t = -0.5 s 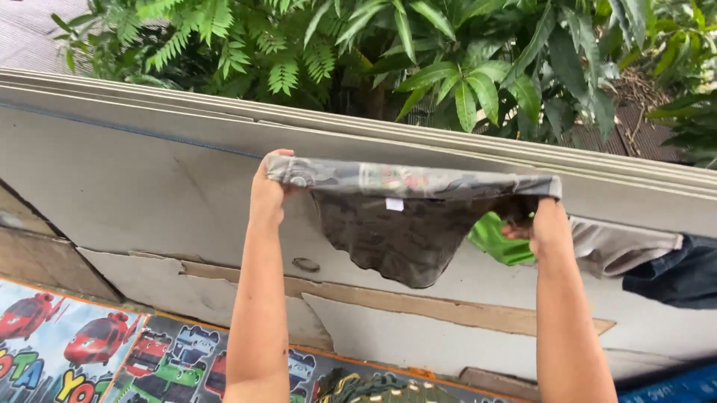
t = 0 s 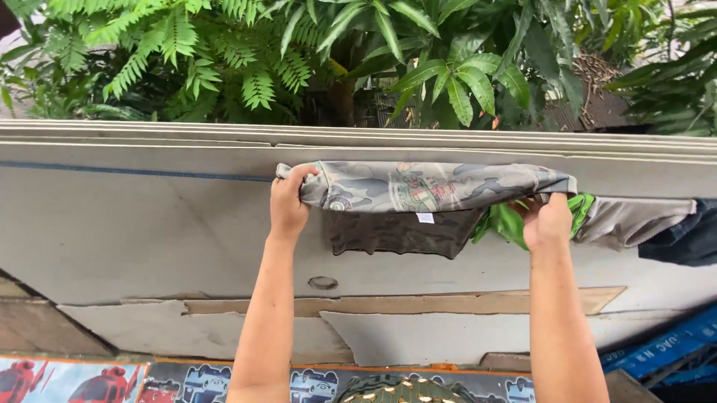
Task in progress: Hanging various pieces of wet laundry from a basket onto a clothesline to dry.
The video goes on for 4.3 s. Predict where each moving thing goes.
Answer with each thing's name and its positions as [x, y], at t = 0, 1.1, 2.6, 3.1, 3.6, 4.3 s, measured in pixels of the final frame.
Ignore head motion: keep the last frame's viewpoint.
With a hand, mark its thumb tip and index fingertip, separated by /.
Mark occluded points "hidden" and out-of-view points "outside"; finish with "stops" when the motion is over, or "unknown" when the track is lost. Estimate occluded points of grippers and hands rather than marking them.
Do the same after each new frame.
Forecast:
gray camouflage shirt: [412, 204] [405, 251] [393, 229] [392, 222] [410, 235] hidden
left hand: [303, 180]/[318, 170] [320, 217]/[304, 208] [320, 205]/[323, 197] [318, 195]/[315, 193] [530, 247]/[545, 229] outside
right hand: [558, 181]/[536, 173] [492, 212]/[505, 201] [480, 209]/[476, 202] [498, 212]/[493, 208] [666, 318]/[669, 314] outside

